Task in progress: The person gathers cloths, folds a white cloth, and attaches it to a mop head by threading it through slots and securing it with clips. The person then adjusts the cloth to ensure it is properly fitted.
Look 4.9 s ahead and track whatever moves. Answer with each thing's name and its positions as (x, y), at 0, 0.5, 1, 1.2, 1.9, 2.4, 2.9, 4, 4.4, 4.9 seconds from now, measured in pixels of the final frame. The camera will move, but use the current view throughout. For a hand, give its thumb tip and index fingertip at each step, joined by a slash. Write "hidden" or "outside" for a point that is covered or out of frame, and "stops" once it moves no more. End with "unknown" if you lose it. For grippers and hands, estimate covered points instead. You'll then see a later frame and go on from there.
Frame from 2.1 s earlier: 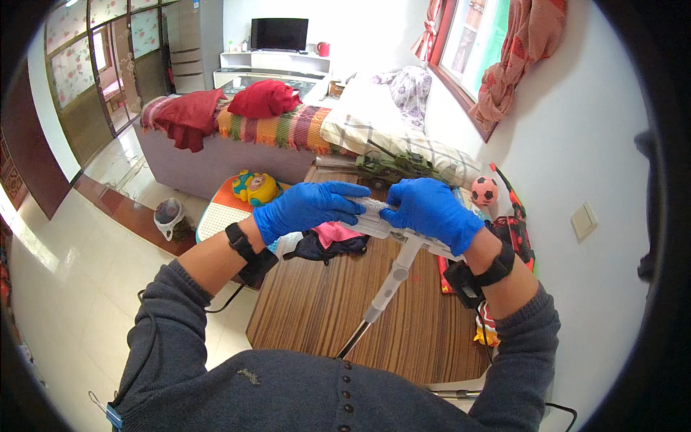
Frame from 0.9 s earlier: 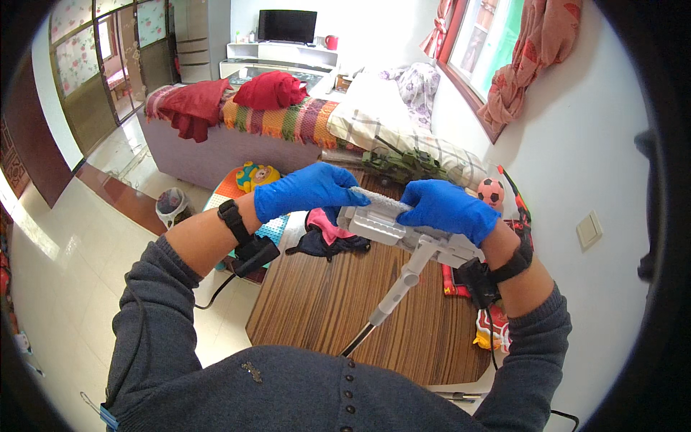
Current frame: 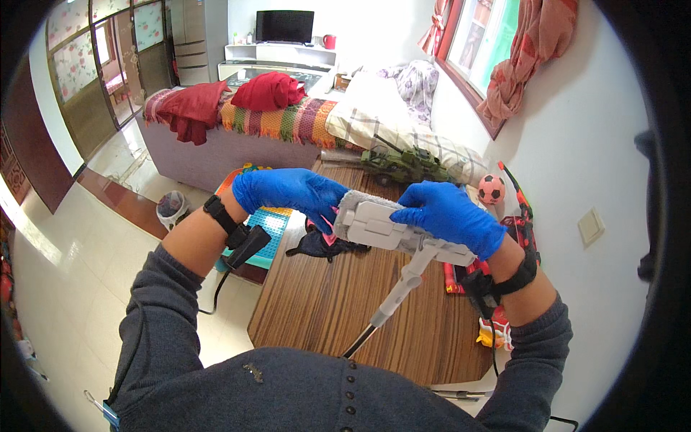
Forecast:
left hand: (338, 198)/(359, 201) (375, 207)/(369, 205) (370, 197)/(367, 201) (368, 194)/(366, 200) (366, 192)/(374, 193) (356, 189)/(362, 177) (338, 216)/(345, 220) (476, 235)/(470, 221) (467, 258)/(447, 245) (455, 256)/(448, 249)
right hand: (394, 218)/(402, 210) (393, 219)/(405, 211) (463, 181)/(455, 181) (492, 218)/(482, 213) (449, 269)/(476, 217) (462, 266)/(479, 238) (481, 264)/(468, 259) (460, 265)/(461, 252) (451, 272)/(479, 246) (445, 270)/(462, 249)

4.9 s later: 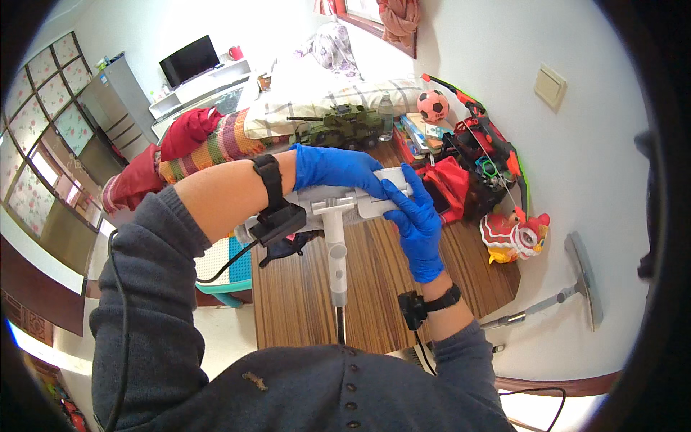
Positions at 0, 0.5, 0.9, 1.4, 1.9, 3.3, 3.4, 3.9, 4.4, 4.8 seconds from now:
left hand: (387, 197)/(384, 192) (385, 197)/(388, 194) (396, 182)/(395, 191) (394, 205)/(391, 194) (397, 207)/(395, 195) (393, 220)/(406, 164) (384, 223)/(399, 147) (323, 243)/(341, 161) (340, 210)/(346, 156) (344, 209)/(352, 159)
right hand: (382, 217)/(388, 187) (380, 213)/(386, 188) (388, 189)/(398, 167) (408, 210)/(422, 195) (403, 199)/(416, 206) (401, 198)/(414, 179) (404, 197)/(416, 178) (411, 211)/(430, 186) (415, 209)/(430, 187) (419, 203)/(428, 184)

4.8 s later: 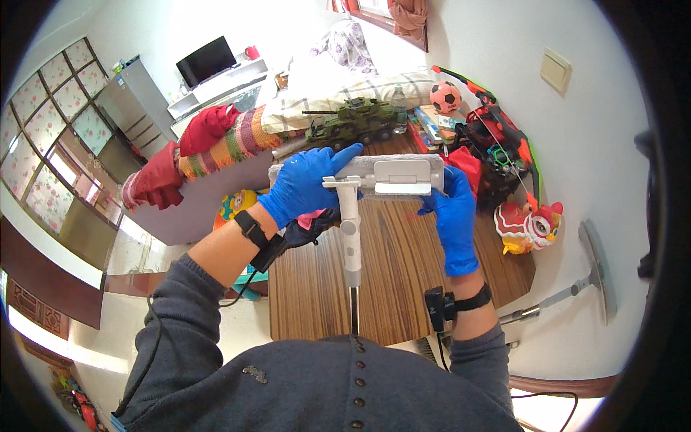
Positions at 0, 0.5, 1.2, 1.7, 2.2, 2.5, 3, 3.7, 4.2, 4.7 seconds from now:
white flat mop with cloth-wrapped head: (349, 184) (351, 193) (353, 206) (354, 207) (352, 207) (354, 207) (353, 207) (348, 197) (345, 191) (347, 190)
left hand: (353, 193)/(359, 145) (351, 186)/(359, 118) (372, 190)/(371, 163) (373, 199)/(372, 168) (371, 190)/(367, 168) (370, 192)/(367, 167) (368, 190)/(364, 168) (369, 189)/(379, 153) (379, 188)/(414, 204) (383, 188)/(407, 215)
right hand: (426, 186)/(435, 168) (419, 183)/(425, 171) (422, 185)/(428, 174) (424, 186)/(426, 179) (421, 190)/(422, 182) (428, 199)/(424, 182) (436, 189)/(431, 183) (416, 191)/(422, 180) (417, 192)/(419, 180) (408, 196)/(410, 186)

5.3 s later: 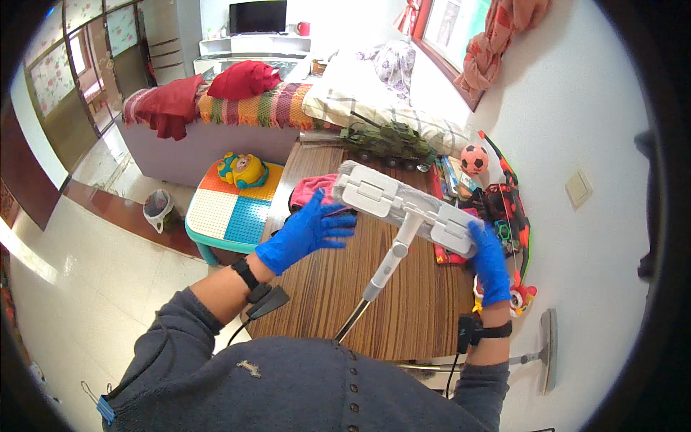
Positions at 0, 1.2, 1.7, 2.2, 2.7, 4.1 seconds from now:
white flat mop with cloth-wrapped head: (411, 214) (384, 201) stops
left hand: (328, 196)/(351, 209) (350, 200)/(362, 182) (346, 188)/(360, 185) (341, 185)/(341, 164) (343, 184)/(344, 164) (349, 193)/(352, 161)
right hand: (473, 221)/(469, 213) (382, 218)/(390, 181) (386, 201)/(394, 187) (387, 220)/(385, 183) (387, 205)/(389, 179) (393, 212)/(395, 189)

